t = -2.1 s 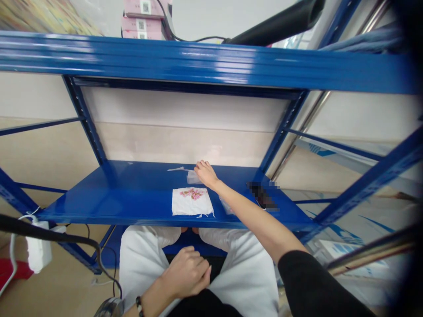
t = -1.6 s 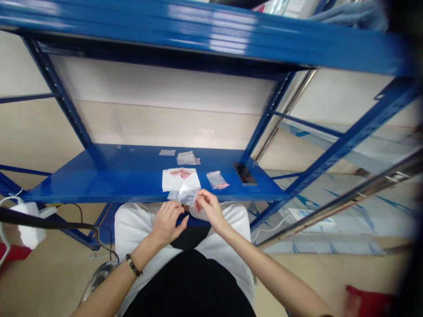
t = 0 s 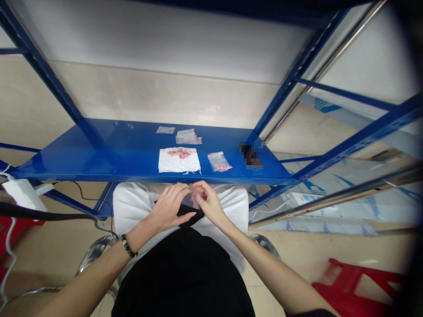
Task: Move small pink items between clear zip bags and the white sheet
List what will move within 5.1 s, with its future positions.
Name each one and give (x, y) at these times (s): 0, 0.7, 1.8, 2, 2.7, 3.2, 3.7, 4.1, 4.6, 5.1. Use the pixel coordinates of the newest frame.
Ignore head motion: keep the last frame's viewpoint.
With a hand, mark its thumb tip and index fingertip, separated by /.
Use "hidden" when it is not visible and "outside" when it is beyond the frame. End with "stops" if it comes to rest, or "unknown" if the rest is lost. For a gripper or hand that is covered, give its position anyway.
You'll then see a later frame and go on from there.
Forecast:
small clear zip bag: (190, 197) (188, 193) hidden hidden hidden hidden hidden (176, 199) (166, 197) (163, 195)
left hand: (192, 211)/(192, 193) (186, 200)/(192, 189) (179, 205)/(184, 204) (180, 204)/(185, 205) (185, 206)/(189, 202) (189, 210)/(190, 209) (183, 203)/(183, 203) (178, 191)/(178, 194) (174, 182)/(170, 187) (170, 178)/(168, 185)
right hand: (195, 195)/(192, 188) (196, 190)/(195, 188) (187, 216)/(176, 213) (186, 218)/(175, 213) (183, 218)/(177, 214) (182, 221)/(179, 218) (184, 217)/(178, 216) (187, 210)/(177, 204) (192, 166)/(195, 171) (183, 155)/(182, 156)

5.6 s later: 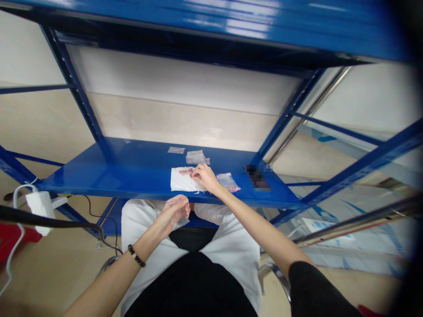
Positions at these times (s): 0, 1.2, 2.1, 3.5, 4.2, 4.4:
left hand: (189, 199)/(187, 205) (191, 201)/(188, 204) (193, 205)/(191, 207) (195, 209)/(191, 210) (190, 203)/(187, 206) (187, 199)/(184, 203)
right hand: (193, 176)/(192, 177) (196, 186)/(195, 187) (189, 183)/(189, 184) (182, 198)/(181, 199) (198, 173)/(195, 175) (203, 173)/(201, 174)

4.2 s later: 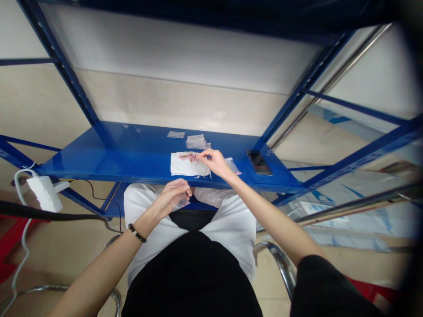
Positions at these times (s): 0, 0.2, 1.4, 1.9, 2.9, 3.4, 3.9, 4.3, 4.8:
left hand: (190, 186)/(187, 189) (187, 183)/(184, 186) (191, 186)/(187, 189) (192, 190)/(189, 191) (189, 184)/(186, 188) (191, 185)/(189, 189) (193, 188)/(190, 190) (197, 195)/(191, 194) (196, 191)/(189, 191)
right hand: (199, 157)/(196, 159) (204, 158)/(202, 159) (190, 160)/(191, 161) (178, 182)/(178, 184) (206, 158)/(203, 159) (207, 159)/(205, 159) (204, 156)/(203, 157) (190, 166)/(190, 168) (184, 172)/(183, 174)

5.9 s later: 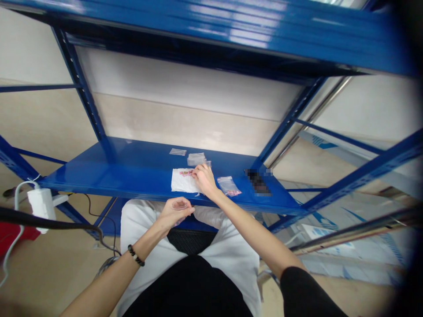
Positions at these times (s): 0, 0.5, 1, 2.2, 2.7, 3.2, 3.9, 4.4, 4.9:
small clear zip bag: (181, 210) (185, 210) (196, 225) (203, 218) (202, 217) (203, 219) (205, 217) (204, 217) (205, 221)
left hand: (196, 208)/(191, 210) (199, 214)/(191, 215) (205, 228)/(208, 223) (196, 206)/(194, 208) (194, 205)/(194, 208) (198, 209)/(198, 212) (199, 210)/(199, 212) (199, 209)/(198, 211) (202, 214)/(202, 216)
right hand: (194, 174)/(193, 176) (188, 200)/(186, 203) (204, 213)/(202, 217) (208, 210)/(208, 213) (208, 210)/(208, 213) (208, 211)/(206, 214) (208, 212)/(206, 214) (207, 212)/(204, 213) (205, 214)/(202, 217)

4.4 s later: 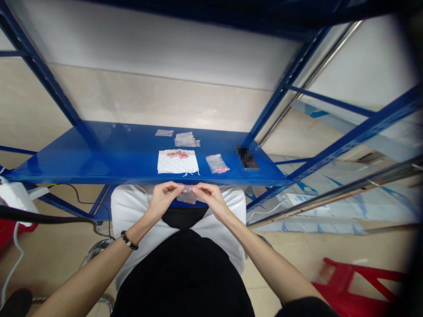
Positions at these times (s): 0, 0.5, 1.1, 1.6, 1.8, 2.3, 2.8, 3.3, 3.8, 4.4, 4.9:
small clear zip bag: (188, 195) (189, 198) (191, 197) (189, 200) (192, 206) (190, 202) (189, 197) (204, 191) (218, 161) (212, 160) (212, 160)
left hand: (184, 188)/(185, 189) (188, 192)/(189, 194) (187, 191)/(188, 195) (186, 191)/(187, 195) (188, 194)/(189, 196) (186, 192)/(186, 197) (183, 188)/(183, 194) (190, 195)/(192, 201) (193, 205)/(196, 209) (189, 203)/(194, 205) (184, 188)/(188, 192)
right hand: (193, 189)/(191, 191) (191, 192)/(189, 195) (190, 192)/(191, 197) (191, 191)/(190, 196) (190, 192)/(191, 197) (191, 190)/(195, 196) (193, 188)/(194, 194) (204, 179)/(204, 184) (218, 151)/(216, 155) (192, 132)/(194, 134) (193, 130)/(193, 133)

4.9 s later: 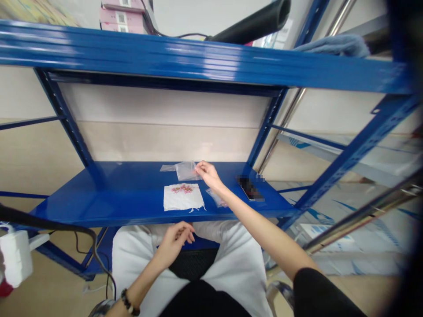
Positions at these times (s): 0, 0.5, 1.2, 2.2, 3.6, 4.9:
small clear zip bag: (186, 171) (188, 243) hidden hidden (171, 227) (172, 224)
left hand: (191, 227)/(195, 232) (198, 241)/(203, 248) (192, 243)/(196, 239) (190, 251)/(194, 249) (177, 224)/(175, 228) (183, 223)/(180, 223)
right hand: (195, 168)/(196, 170) (197, 235)/(196, 235) (194, 246)/(187, 243) (195, 265)/(190, 267) (200, 216)/(191, 215) (175, 212)/(176, 212)

